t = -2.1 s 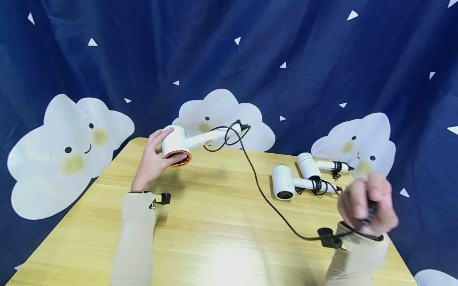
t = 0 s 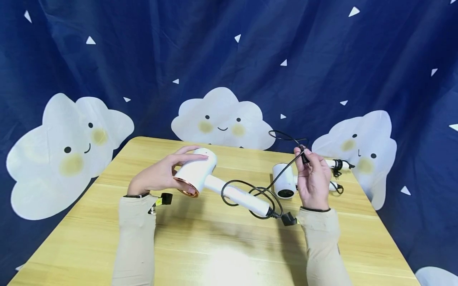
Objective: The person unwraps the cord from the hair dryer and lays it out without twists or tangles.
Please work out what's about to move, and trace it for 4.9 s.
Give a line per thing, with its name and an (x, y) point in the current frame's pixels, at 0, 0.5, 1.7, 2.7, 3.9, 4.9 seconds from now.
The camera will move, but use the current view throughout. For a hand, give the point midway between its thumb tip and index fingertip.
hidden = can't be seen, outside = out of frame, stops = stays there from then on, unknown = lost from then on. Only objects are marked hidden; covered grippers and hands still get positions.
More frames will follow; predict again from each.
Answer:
white hair dryer with copper ring: (208, 180) (198, 171) (173, 149) (196, 156) (191, 170) (172, 168)
left hand: (198, 175) (189, 166) (163, 148) (180, 154) (181, 164) (160, 164)
right hand: (307, 152) (328, 151) (354, 192) (267, 165) (292, 153) (337, 172)

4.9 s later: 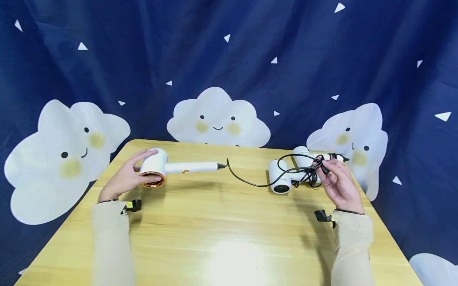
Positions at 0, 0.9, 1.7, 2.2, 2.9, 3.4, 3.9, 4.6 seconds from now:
white hair dryer with copper ring: (167, 168) (133, 194) (132, 196) (133, 196) (131, 196) (133, 195) (132, 195) (148, 181)
left hand: (156, 165) (118, 189) (118, 191) (117, 191) (116, 192) (118, 192) (120, 185) (139, 175)
right hand: (327, 165) (367, 220) (370, 246) (380, 210) (328, 210) (321, 244) (321, 225) (319, 214)

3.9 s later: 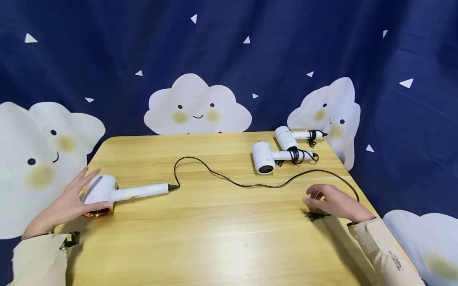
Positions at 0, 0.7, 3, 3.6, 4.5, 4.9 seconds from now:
white hair dryer with copper ring: (114, 195) (130, 180) (143, 154) stops
white hair dryer with black grille: (272, 156) (272, 156) (272, 156) (268, 157) (230, 142) (214, 141)
left hand: (100, 187) (120, 174) (246, 153) (251, 153) (212, 138) (193, 142)
right hand: (305, 201) (302, 191) (314, 153) (309, 156) (277, 138) (263, 137)

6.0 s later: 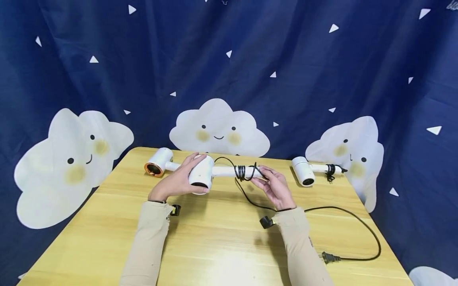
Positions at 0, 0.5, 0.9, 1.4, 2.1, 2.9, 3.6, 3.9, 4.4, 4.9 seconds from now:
right hand: (259, 169) (258, 169) (267, 171) (261, 184) (267, 184) (279, 169) (273, 161) (267, 168) (263, 178) (261, 198)

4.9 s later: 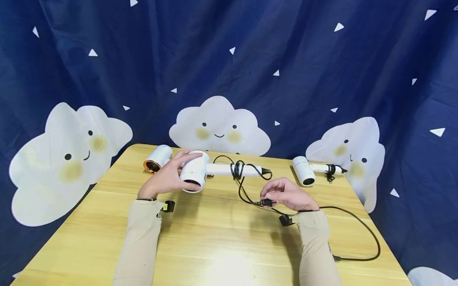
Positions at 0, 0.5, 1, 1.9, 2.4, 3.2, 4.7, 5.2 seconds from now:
right hand: (264, 197) (266, 194) (275, 178) (287, 159) (285, 161) (268, 168) (251, 195) (250, 193)

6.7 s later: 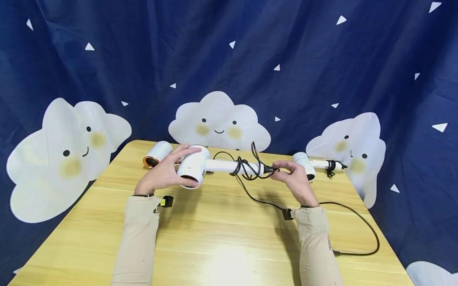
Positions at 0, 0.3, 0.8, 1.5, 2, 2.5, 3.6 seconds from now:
right hand: (271, 170) (276, 162) (280, 156) (281, 152) (273, 160) (264, 167) (246, 188)

